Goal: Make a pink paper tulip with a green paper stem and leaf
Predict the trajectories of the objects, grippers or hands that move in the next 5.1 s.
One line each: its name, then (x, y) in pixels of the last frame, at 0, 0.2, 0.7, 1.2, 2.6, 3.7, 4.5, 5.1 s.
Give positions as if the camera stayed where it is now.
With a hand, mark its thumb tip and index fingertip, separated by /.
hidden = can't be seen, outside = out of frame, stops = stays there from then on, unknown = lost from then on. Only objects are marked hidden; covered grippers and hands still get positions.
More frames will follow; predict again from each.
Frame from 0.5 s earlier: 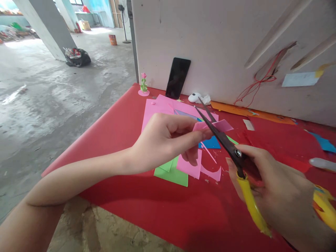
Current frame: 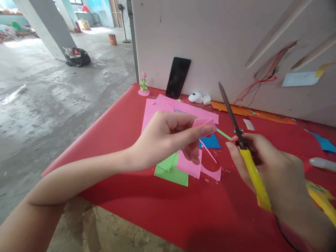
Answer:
yellow and red handled scissors: (241, 139) (223, 147) stops
folded pink paper star: (204, 126) (209, 132) (213, 156) (226, 170) (227, 170) (227, 168) (218, 178) (216, 170)
left hand: (216, 126)/(200, 150) (228, 135)/(198, 156) (231, 161)/(213, 171) (233, 170)/(221, 178) (224, 166)/(217, 176) (223, 168)/(207, 179) (214, 181)/(190, 183) (216, 167)/(192, 188)
right hand: (227, 144)/(230, 140) (220, 148)/(225, 154) (222, 160)/(217, 138) (223, 173)/(222, 162) (224, 176)/(213, 166) (221, 175)/(216, 160) (223, 180)/(214, 173) (216, 173)/(208, 167)

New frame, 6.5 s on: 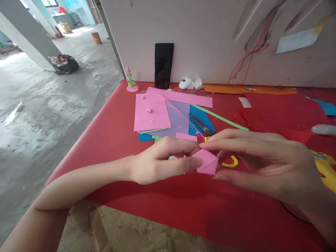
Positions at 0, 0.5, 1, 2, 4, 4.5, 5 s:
folded pink paper star: (206, 162) (211, 158) (214, 151) (217, 153) (216, 156) stops
left hand: (204, 160)/(187, 171) (214, 155)/(188, 168) (205, 156)/(199, 158) (199, 151)/(198, 153) (210, 160)/(203, 167) (210, 161)/(201, 163) (210, 161)/(199, 163)
right hand: (209, 169)/(201, 152) (205, 162)/(202, 151) (209, 159)/(207, 138) (211, 157)/(205, 138) unknown

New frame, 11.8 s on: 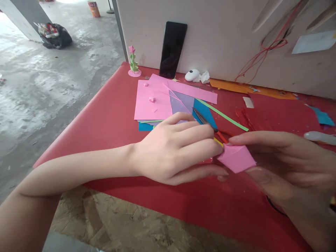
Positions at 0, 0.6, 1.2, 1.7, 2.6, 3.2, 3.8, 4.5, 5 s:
folded pink paper star: (237, 158) (231, 162) (227, 168) (223, 166) (228, 160) (232, 155) (227, 160) (234, 154) (227, 159)
left hand: (229, 174)/(211, 159) (222, 166)/(211, 161) (216, 165)/(204, 168) (210, 159)/(203, 169) (230, 170)/(203, 163) (230, 160)/(222, 153) (234, 148)/(227, 156) (228, 147)/(211, 161) (224, 169)/(203, 158)
right hand: (242, 163)/(239, 137) (234, 174)/(242, 147) (223, 182)/(233, 155) unknown

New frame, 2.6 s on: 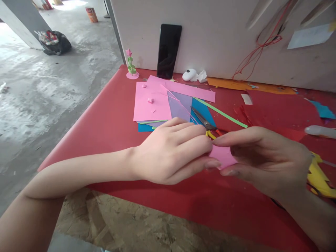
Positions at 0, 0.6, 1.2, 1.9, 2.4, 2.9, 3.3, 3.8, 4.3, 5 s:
folded pink paper star: (222, 156) (225, 151) (220, 156) (227, 150) (221, 156) (218, 147) (209, 118) (207, 123) (216, 131) (227, 152)
left hand: (224, 166)/(199, 161) (224, 156)/(216, 150) (226, 145)/(221, 152) (220, 144)/(206, 158) (218, 165)/(199, 156) (209, 145)/(199, 151) (168, 142)/(171, 146) (170, 143)/(170, 145) (209, 145)/(190, 158) (245, 166)/(199, 179)
right hand: (214, 170)/(220, 136) (236, 154)/(225, 144) (231, 157)/(216, 164) (219, 161)/(214, 143) unknown

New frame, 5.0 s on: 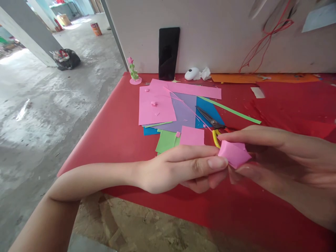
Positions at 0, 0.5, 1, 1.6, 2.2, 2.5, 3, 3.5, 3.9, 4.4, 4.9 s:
folded pink paper star: (234, 153) (230, 153) (222, 155) (219, 156) (219, 154) (220, 156) (227, 154) (224, 152) (223, 153) (222, 155) (222, 157)
left hand: (253, 168)/(206, 183) (248, 163)/(204, 190) (231, 169)/(206, 188) (231, 170)/(203, 190) (232, 169)/(207, 190) (230, 167)/(206, 190) (224, 167)/(203, 187) (237, 164)/(207, 188) (233, 164)/(207, 188) (228, 166)/(202, 188) (233, 168)/(202, 192)
right hand: (227, 162)/(219, 137) (228, 164)/(215, 139) (219, 166)/(209, 142) (216, 164)/(206, 142) (215, 167)/(206, 142) (211, 166)/(205, 145) (223, 160)/(210, 139) (220, 156)/(210, 138) (226, 164)/(212, 141) (216, 167)/(208, 142) (217, 171)/(209, 147)

